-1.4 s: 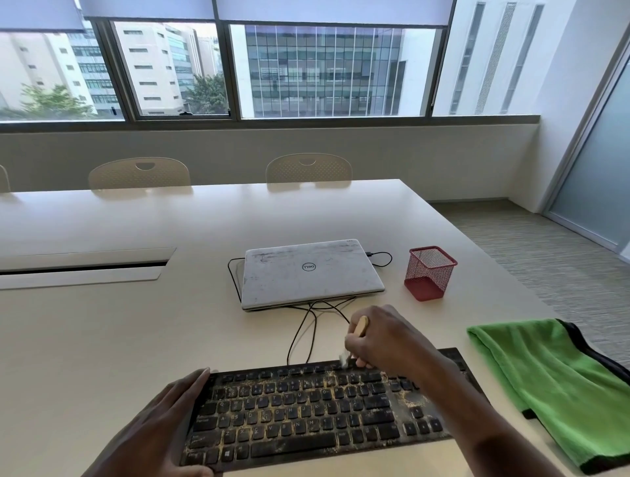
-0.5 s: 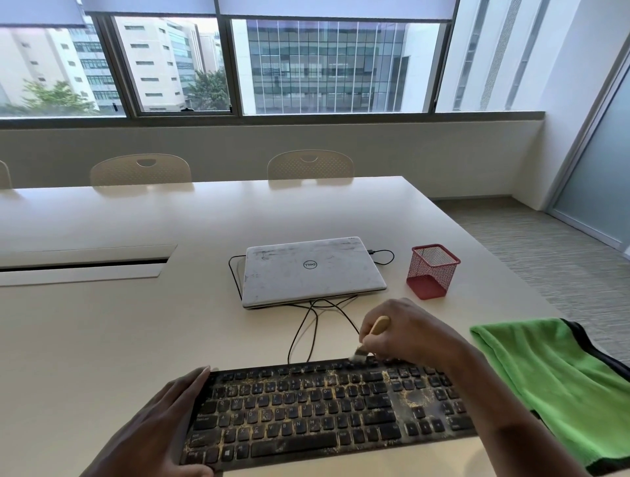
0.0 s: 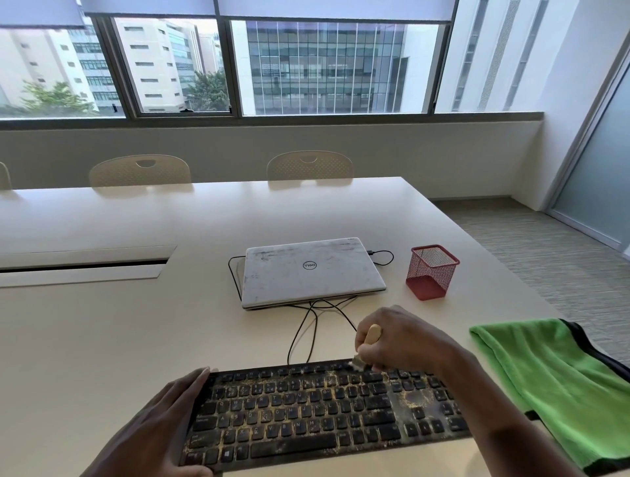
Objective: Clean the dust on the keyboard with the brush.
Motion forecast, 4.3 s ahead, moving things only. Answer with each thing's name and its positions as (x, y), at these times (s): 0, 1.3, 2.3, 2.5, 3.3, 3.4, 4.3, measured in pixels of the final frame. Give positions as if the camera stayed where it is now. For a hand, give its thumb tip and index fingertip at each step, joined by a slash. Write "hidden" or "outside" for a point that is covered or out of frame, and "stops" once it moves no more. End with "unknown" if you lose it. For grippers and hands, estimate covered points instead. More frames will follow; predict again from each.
small wooden-handled brush: (367, 344) (343, 345) (346, 349) (342, 346) (323, 354) (324, 355) (326, 343)
left hand: (211, 475)/(214, 366) (211, 476)/(212, 368) (211, 473)/(211, 365) (211, 475)/(212, 364) (211, 470)/(198, 352) stops
right hand: (360, 350)/(360, 355) (337, 344)/(338, 352) (336, 353)/(337, 361) (332, 349)/(334, 354) (317, 363)/(309, 369) (318, 364)/(310, 371) (318, 351)/(314, 358)

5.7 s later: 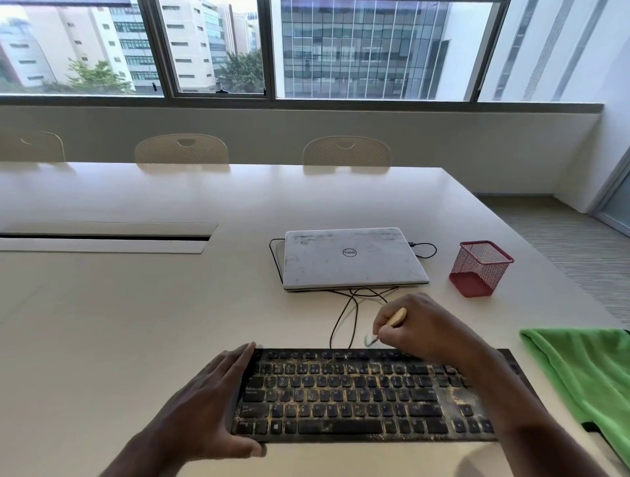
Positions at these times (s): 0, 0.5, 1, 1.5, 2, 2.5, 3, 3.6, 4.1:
small wooden-handled brush: (387, 326) (386, 337) (363, 337) (356, 332) (364, 334) (359, 334) (358, 329) (351, 334) (353, 337)
right hand: (383, 334)/(378, 342) (376, 338)/(378, 348) (356, 345)/(358, 350) (346, 336)/(350, 345) (354, 338)/(363, 351) (347, 337)/(353, 348) (346, 334)/(354, 345) (344, 344)/(342, 347) (345, 346)/(346, 354)

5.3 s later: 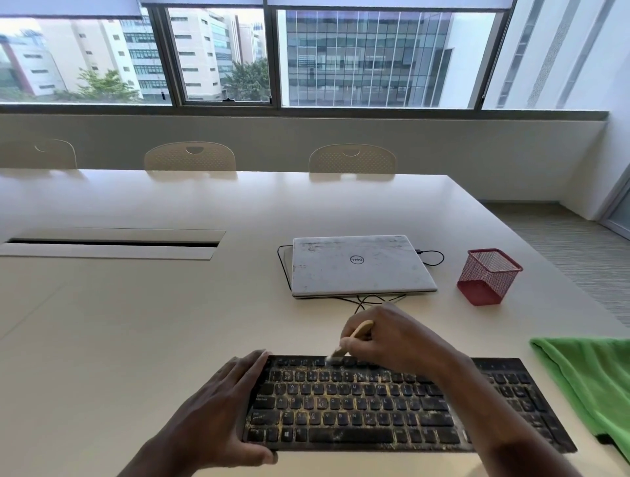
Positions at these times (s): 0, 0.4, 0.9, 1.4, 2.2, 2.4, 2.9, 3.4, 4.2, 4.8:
small wooden-handled brush: (353, 338) (355, 342) (368, 344) (373, 337) (365, 342) (361, 342) (358, 340) (349, 328) (340, 345) (339, 343)
right hand: (338, 342)/(342, 349) (341, 346)/(342, 352) (359, 348)/(378, 356) (364, 341)/(383, 354) (358, 353)/(361, 361) (353, 349)/(358, 358) (346, 349)/(352, 360) (340, 332)/(341, 344) (328, 350)/(334, 362) (329, 348)/(330, 359)

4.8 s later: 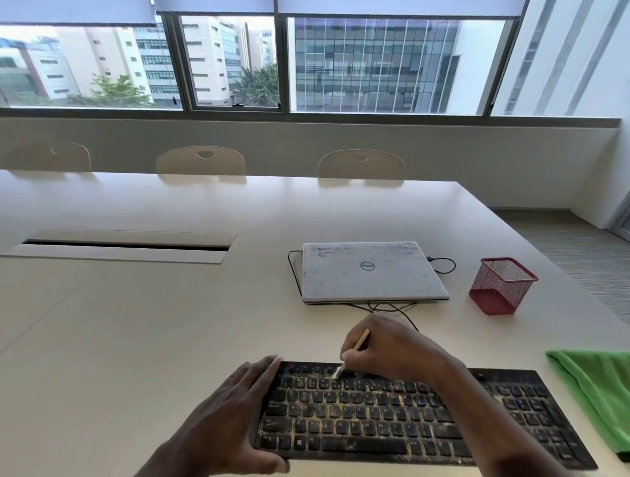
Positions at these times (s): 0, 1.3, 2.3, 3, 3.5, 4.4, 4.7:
small wooden-handled brush: (353, 351) (346, 343) (337, 341) (331, 349) (335, 345) (329, 343) (324, 336)
right hand: (343, 356)/(344, 367) (337, 348)/(337, 359) (325, 342)/(325, 353) (319, 354)/(317, 361) (323, 344)/(333, 358) (322, 338)/(343, 356) (311, 329)/(332, 349)

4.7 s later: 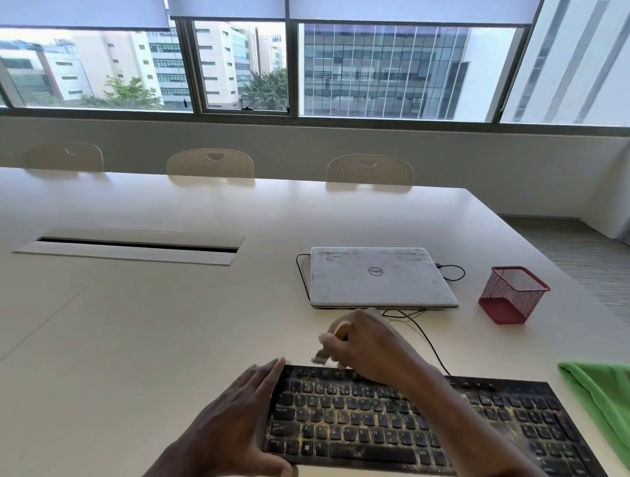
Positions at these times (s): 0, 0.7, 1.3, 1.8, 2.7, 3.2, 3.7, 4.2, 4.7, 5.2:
small wooden-handled brush: (334, 340) (327, 352) (323, 345) (322, 356) (315, 345) (320, 350) (319, 348) (310, 352) (301, 343) (303, 346)
right hand: (321, 333)/(341, 354) (314, 356)/(330, 369) (309, 349)/(315, 356) (313, 363)/(312, 372) (301, 346)/(304, 353) (309, 356)/(312, 366) (311, 351)/(316, 364) (298, 351)/(313, 369) (283, 336)/(298, 358) (286, 344)/(306, 365)

